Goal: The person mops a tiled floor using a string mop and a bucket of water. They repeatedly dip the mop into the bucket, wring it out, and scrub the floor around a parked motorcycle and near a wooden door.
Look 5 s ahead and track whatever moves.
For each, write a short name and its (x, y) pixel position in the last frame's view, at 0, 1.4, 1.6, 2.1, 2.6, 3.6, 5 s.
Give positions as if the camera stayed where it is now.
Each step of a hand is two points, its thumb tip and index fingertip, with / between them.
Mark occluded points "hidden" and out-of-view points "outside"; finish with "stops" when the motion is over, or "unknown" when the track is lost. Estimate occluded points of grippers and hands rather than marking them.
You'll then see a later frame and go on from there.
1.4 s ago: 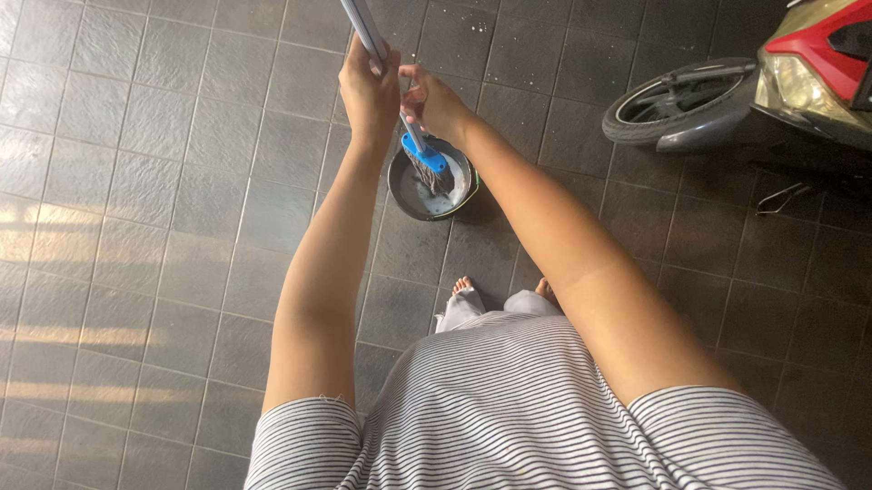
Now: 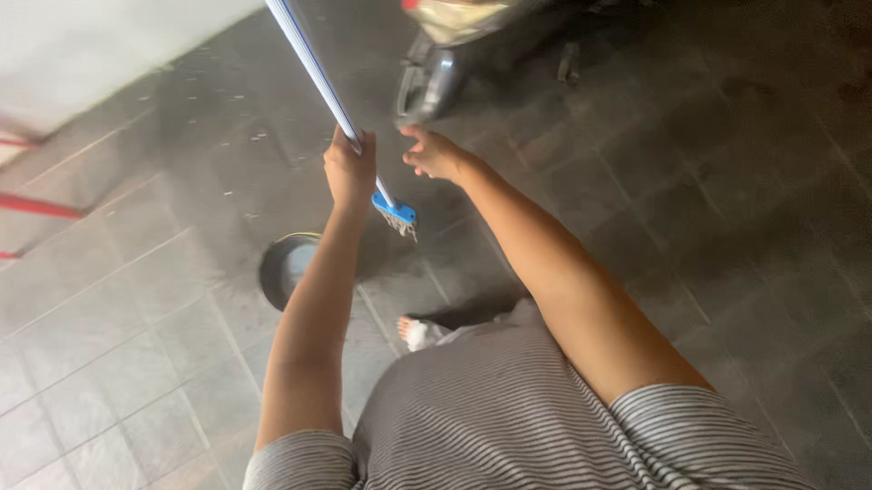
string mop with blue head and pale handle: (365, 158) outside outside (487, 62) (453, 99) (585, 49) (517, 85)
left hand: (369, 132)/(358, 137) outside outside (478, 73)/(475, 72) (507, 118)/(504, 118) (615, 90)/(615, 83) (540, 96)/(539, 97)
right hand: (405, 158)/(404, 130) (556, 19)/(563, 9) (521, 36)/(524, 27) (452, 112)/(461, 92) (449, 161)/(452, 155) (578, 109)/(574, 100) (501, 140)/(502, 139)

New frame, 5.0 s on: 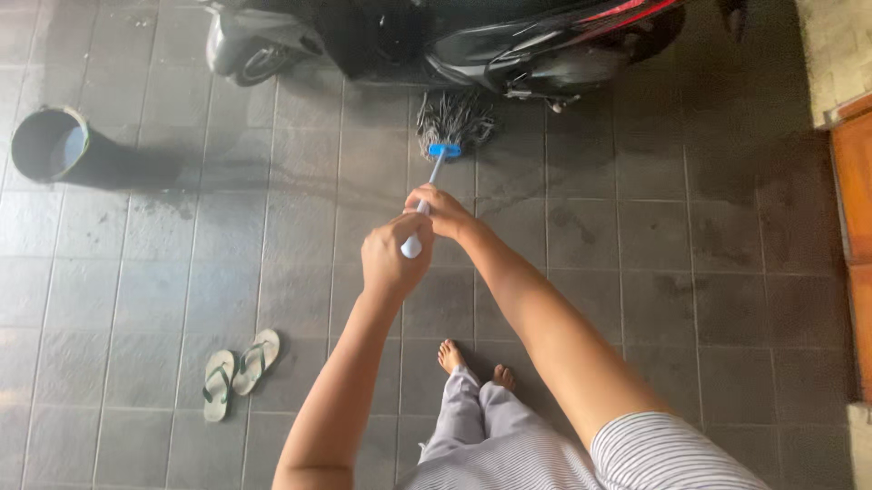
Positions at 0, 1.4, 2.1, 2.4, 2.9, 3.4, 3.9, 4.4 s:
string mop with blue head and pale handle: (435, 177) (422, 145) (392, 142) (347, 155) (359, 177) (347, 186) (235, 204) (364, 207)
left hand: (426, 228)/(425, 227) (414, 226)/(416, 218) (405, 221)/(407, 212) (393, 218)/(393, 214) (346, 230)/(352, 224) (247, 199)/(272, 212) (201, 232)/(204, 249) (279, 198)/(301, 208)
right hand: (406, 216)/(412, 212) (409, 198)/(416, 171) (394, 200)/(386, 174) (363, 199)/(355, 191) (341, 219)/(354, 209) (308, 211)/(323, 212) (225, 243)/(240, 242) (334, 222)/(342, 219)

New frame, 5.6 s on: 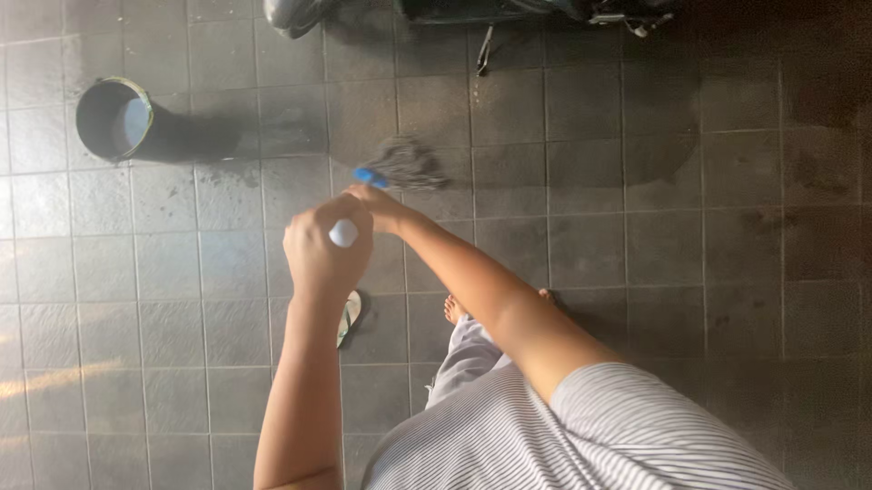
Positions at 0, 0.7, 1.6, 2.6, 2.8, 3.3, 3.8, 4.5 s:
string mop with blue head and pale handle: (362, 191) (406, 192) (464, 173) (478, 149) (583, 140) (687, 86) (716, 43) (789, 19)
left hand: (359, 211)/(360, 212) (351, 186)/(369, 188) (409, 170)/(417, 175) (533, 178)/(533, 174) (594, 205)/(598, 202) (623, 136)/(631, 125) (666, 99)/(669, 87) (740, 81)/(733, 71)
right hand: (341, 218)/(341, 214) (381, 204)/(391, 205) (418, 170)/(430, 173) (452, 159)/(449, 156) (532, 157)/(539, 158) (604, 153)/(627, 127) (684, 143)/(712, 115) (755, 126)/(776, 88)

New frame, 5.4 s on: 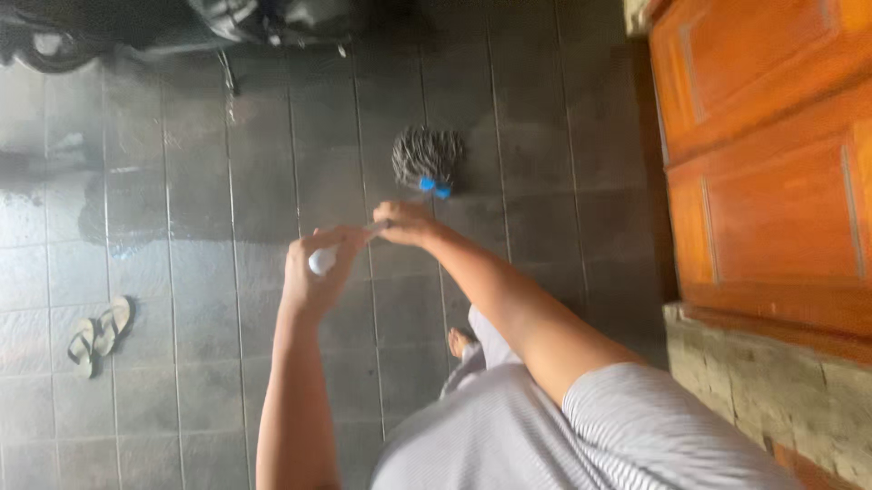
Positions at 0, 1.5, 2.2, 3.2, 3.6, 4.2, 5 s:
string mop with blue head and pale handle: (402, 214) (466, 196) (558, 135) (479, 194) (330, 182) (381, 207) (400, 209)
left hand: (358, 240)/(367, 232) (413, 183)/(422, 189) (543, 200)/(545, 198) (422, 200)/(428, 202) (299, 208)/(303, 211) (318, 211)/(327, 215) (364, 267)/(370, 267)
right hand: (372, 234)/(380, 228) (436, 198)/(449, 197) (521, 173)/(531, 162) (447, 193)/(457, 198) (313, 204)/(324, 211) (370, 217)/(372, 212) (379, 225)/(388, 225)

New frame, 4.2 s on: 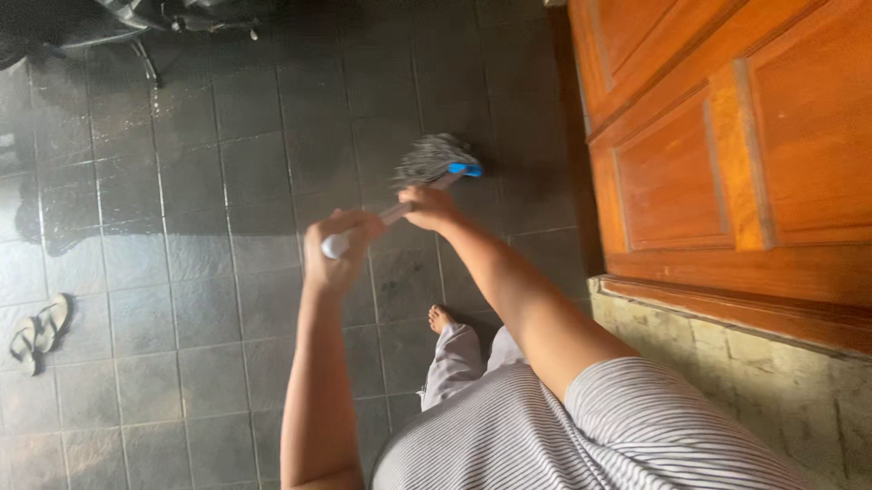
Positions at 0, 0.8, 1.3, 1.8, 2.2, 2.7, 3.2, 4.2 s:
string mop with blue head and pale handle: (420, 197) (439, 193) (386, 234) (528, 196) (601, 179) (502, 224) (535, 223) (653, 196)
left hand: (367, 224)/(376, 225) (429, 270)/(436, 268) (391, 275)/(397, 275) (492, 210)/(495, 215) (565, 212)/(569, 208) (514, 237)/(514, 238) (648, 255)/(639, 252) (654, 209)/(646, 229)
right hand: (405, 209)/(405, 203) (416, 214)/(425, 212) (379, 261)/(384, 253) (497, 205)/(503, 202) (568, 194)/(571, 189) (451, 241)/(443, 235) (531, 239)/(524, 235) (597, 205)/(604, 202)

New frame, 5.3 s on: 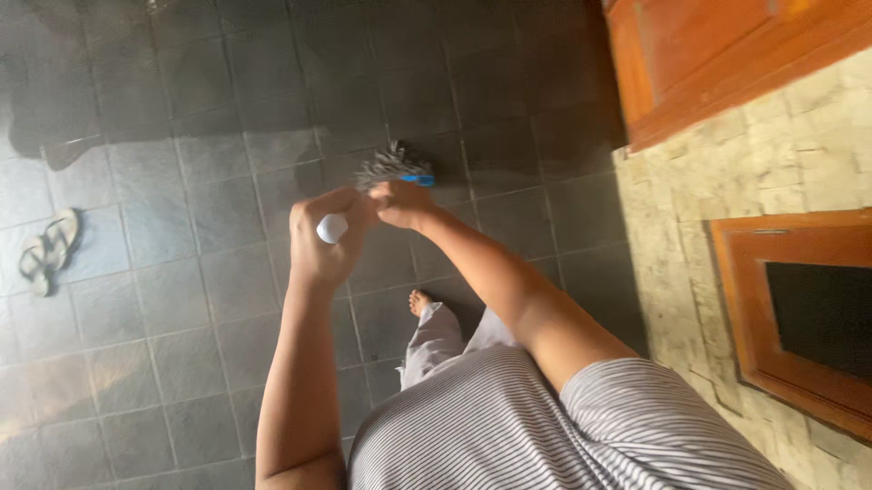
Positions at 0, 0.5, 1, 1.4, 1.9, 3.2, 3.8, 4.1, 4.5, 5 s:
string mop with blue head and pale handle: (386, 195) (595, 157) (594, 165) (450, 197) (415, 203) (479, 159) (366, 174) (366, 114) (343, 49) (394, 60)
left hand: (364, 200)/(370, 208) (605, 187)/(604, 182) (574, 195)/(576, 190) (434, 192)/(429, 200) (467, 223)/(463, 223) (464, 227)/(467, 219) (369, 241)/(369, 239) (384, 180)/(385, 180) (369, 114)/(368, 110) (423, 136)/(416, 130)
right hand: (374, 208)/(378, 205) (559, 163)/(565, 167) (551, 169)/(560, 173) (413, 205)/(417, 198) (410, 220)/(404, 217) (438, 190)/(449, 189) (361, 219)/(369, 213) (372, 161)/(374, 151) (393, 141)/(387, 105) (398, 134)/(393, 109)

